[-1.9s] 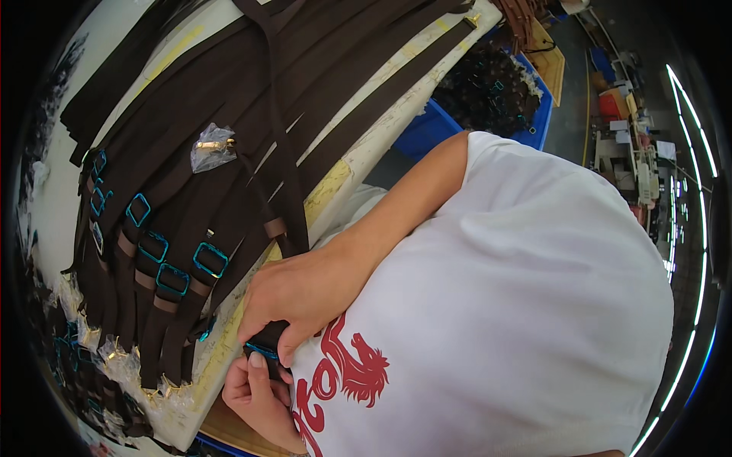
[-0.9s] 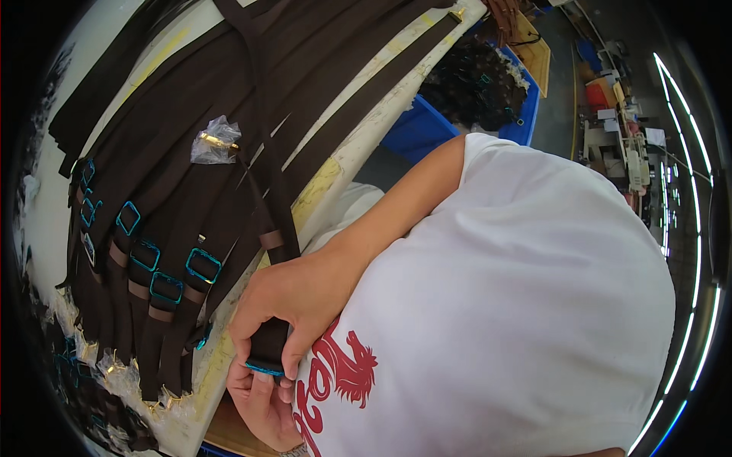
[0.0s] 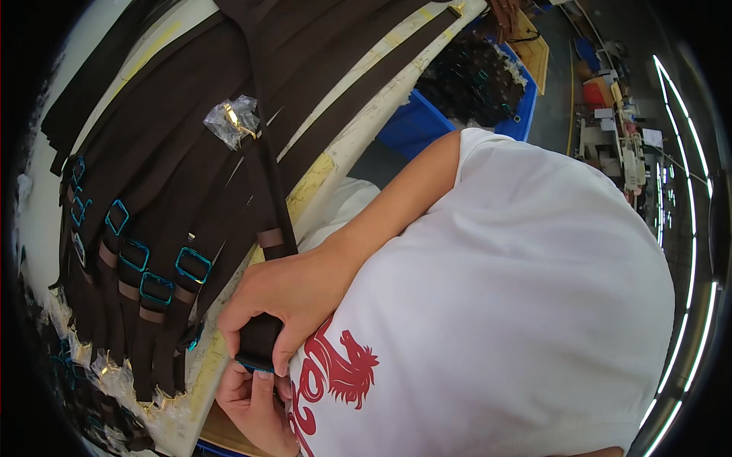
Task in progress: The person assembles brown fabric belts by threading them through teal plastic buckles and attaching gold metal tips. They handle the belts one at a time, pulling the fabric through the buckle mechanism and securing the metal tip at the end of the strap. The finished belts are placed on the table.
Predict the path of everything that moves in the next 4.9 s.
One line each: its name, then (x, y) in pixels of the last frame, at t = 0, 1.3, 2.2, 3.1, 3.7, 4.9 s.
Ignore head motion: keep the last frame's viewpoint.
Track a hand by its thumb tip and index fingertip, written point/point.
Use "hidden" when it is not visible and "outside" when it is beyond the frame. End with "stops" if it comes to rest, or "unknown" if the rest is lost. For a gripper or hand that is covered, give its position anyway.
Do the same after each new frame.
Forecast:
brown belt with teal buckle: (280, 228) (241, 293) (297, 284) (288, 271) (290, 183) (299, 212)
left hand: (257, 364)/(263, 362) (175, 401)/(190, 386) (217, 304)/(226, 295) (226, 305)/(220, 283) (217, 311)/(224, 306) (194, 336)/(180, 329)
right hand: (288, 372)/(245, 350) (255, 302)/(218, 289) (154, 219)/(151, 255) (198, 302)/(209, 296) (174, 289)/(191, 290) (174, 299)/(216, 316)

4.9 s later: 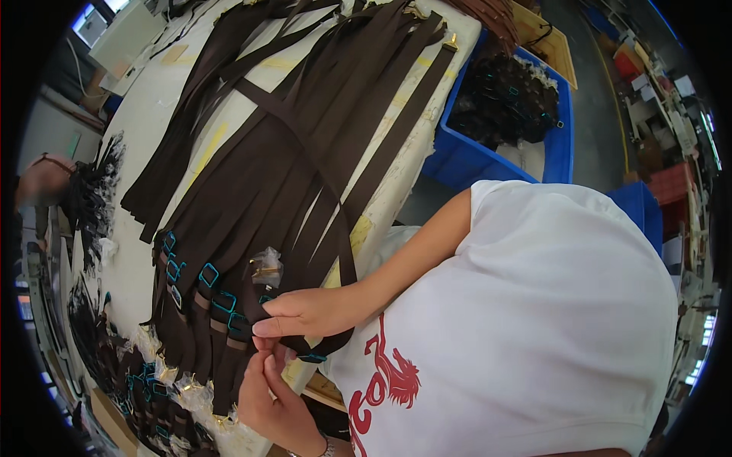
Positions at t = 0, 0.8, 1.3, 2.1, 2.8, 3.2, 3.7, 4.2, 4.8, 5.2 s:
brown belt with teal buckle: (347, 265) (354, 251) (349, 239) (343, 271) (352, 258) (368, 261) (375, 261) (365, 323) (319, 250) (170, 177)
left hand: (267, 358)/(258, 353) (266, 441)/(286, 420) (277, 441)/(263, 426) (340, 397)/(321, 383) (334, 415)/(316, 399) (369, 397)/(322, 368) (370, 390)/(334, 376) (342, 401)/(333, 395) (249, 420)/(257, 434) (162, 425)/(173, 431)
right hand: (253, 329)/(287, 345) (310, 386)/(291, 365) (337, 382)/(329, 366) (349, 385)/(347, 363) (356, 408)/(364, 384) (347, 403)/(375, 387) (352, 391)/(384, 375) (369, 344)/(378, 317) (297, 284)/(330, 261) (260, 34)/(275, 16)

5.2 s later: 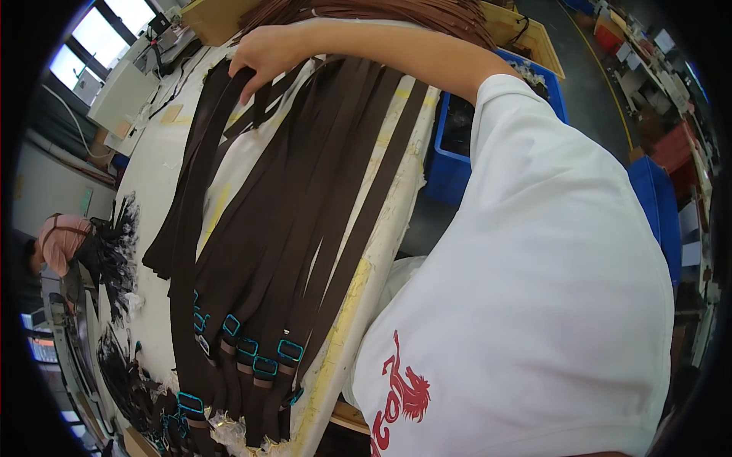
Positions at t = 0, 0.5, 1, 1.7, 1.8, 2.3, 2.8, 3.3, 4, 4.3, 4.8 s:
brown belt with teal buckle: (186, 234) (254, 202) (252, 204) (238, 219) (238, 219) hidden hidden hidden hidden hidden hidden
loose brown fabric strap: (268, 111) (268, 111) (268, 111) (230, 157) (256, 125) (250, 138) stops
long brown fabric strap: hidden hidden hidden hidden hidden (190, 280) (157, 159) (315, 274) (333, 263) (342, 249) (361, 254)
short brown strap with teal buckle and gold clasp: hidden hidden hidden hidden hidden hidden hidden hidden (210, 447) outside (266, 445)
left hand: (196, 453)/outside (206, 399)/(216, 415) (209, 388)/(217, 403) (205, 391)/(209, 403) (198, 388)/(197, 394) (192, 409)/(187, 398) (204, 448)/(207, 444) (260, 407)/(255, 392) (222, 450)/(204, 438) outside (260, 446)/(273, 453)
right hand: (245, 97)/(255, 76) (335, 30)/(330, 27) (320, 56)/(310, 56) (224, 160)/(222, 156) (207, 169)/(203, 162) (206, 272)/(189, 282) (167, 57)/(161, 54) (282, 127)/(255, 118) (322, 423)/(341, 415) (285, 406)/(314, 406) (269, 392)/(287, 403)

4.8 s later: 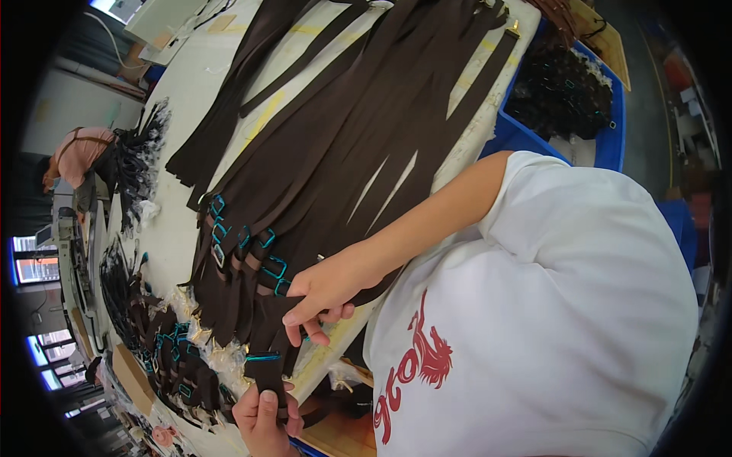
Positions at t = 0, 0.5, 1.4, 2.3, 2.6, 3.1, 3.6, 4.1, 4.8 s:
long brown fabric strap: (423, 189) (439, 181) (441, 179) (462, 181) (460, 192) (468, 194) (463, 201) (466, 200) (441, 205)
short brown strap with teal buckle and gold clasp: (270, 388) (324, 371) (289, 383) (312, 340) (321, 349) (352, 361) (354, 352) (358, 352) (387, 358)
left hand: (263, 390)/(277, 398) (315, 364)/(333, 364) (279, 395)/(274, 387) (330, 343)/(294, 318) (337, 357)/(308, 327) (372, 363)/(349, 333) (374, 355)/(350, 331) (377, 363)/(349, 333) (353, 405)/(335, 389)
right hand: (288, 328)/(303, 343) (317, 341)/(322, 330) (325, 342)/(335, 328) (333, 321)/(355, 333) (344, 339)/(367, 350) (378, 349)/(400, 357) (372, 344)/(391, 353) (371, 344)/(383, 342) (377, 401)/(377, 374)

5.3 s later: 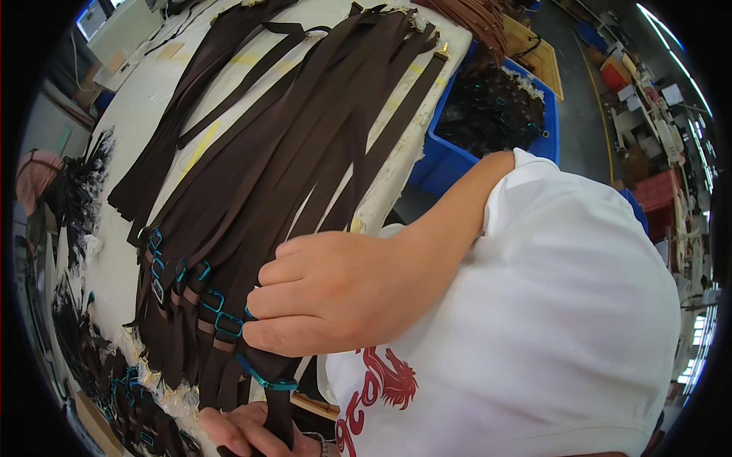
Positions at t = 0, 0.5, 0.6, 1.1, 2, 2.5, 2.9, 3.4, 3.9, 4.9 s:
long brown fabric strap: (355, 206) (378, 214) (377, 219) (370, 227) (359, 235) (337, 234) (340, 228) (342, 230) (345, 226) (340, 232)
short brown strap with teal buckle and gold clasp: (263, 337) (335, 301) (338, 299) (350, 294) (344, 291) (325, 288) (328, 288) (332, 291) (335, 289) (325, 292)
left hand: outside/(241, 443) (288, 390)/(290, 386) (293, 389)/(295, 388) (308, 394)/(320, 405) (299, 379)/(311, 390) (320, 388)/(323, 392) (314, 388)/(317, 387) (314, 382)/(320, 370) (314, 378)/(319, 371) (271, 393)/(271, 370)
right hand: (302, 339)/(262, 320) (347, 375)/(328, 368) (343, 377)/(337, 374) (332, 374)/(344, 378) (331, 386)/(306, 363) (350, 389)/(310, 380) (336, 385)/(302, 371) (344, 384)/(311, 368) (352, 385)/(316, 367) (340, 401)/(299, 385)

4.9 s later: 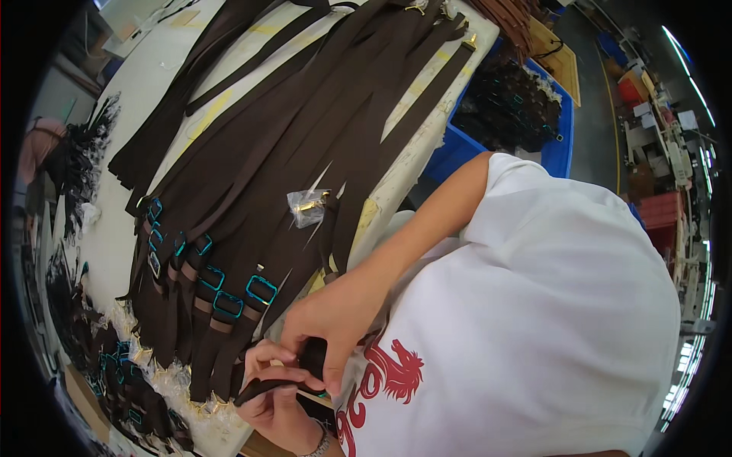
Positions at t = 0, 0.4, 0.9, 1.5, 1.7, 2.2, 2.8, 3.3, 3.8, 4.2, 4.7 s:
long brown fabric strap: (349, 217) (325, 216) (307, 256) (330, 224) (333, 224) (334, 224) (329, 232) (330, 243) (323, 246) (318, 259) (305, 272)
short brown strap with teal buckle and gold clasp: (329, 280) (260, 299) (169, 301) (241, 286) (251, 300) (250, 296) (248, 306) (250, 307) (285, 383) (293, 389) (275, 397)
left hand: (272, 389)/(272, 363) (218, 430)/(238, 418) (213, 351)/(230, 345) (241, 344)/(253, 337) (252, 330)/(262, 321) (259, 325)/(269, 324) (260, 319)/(273, 318) (253, 318)/(258, 324) (291, 398)/(271, 387) (310, 409)/(298, 410) (250, 424)/(289, 423)
right hand: (342, 396)/(299, 377) (286, 303)/(251, 308) (171, 260)/(129, 265) (206, 288)/(212, 306) (230, 335)/(254, 334) (242, 333)/(246, 322) (232, 314)/(241, 341) (238, 312)/(260, 324) (317, 408)/(342, 389) (332, 421)/(351, 399) (299, 390)/(274, 362)

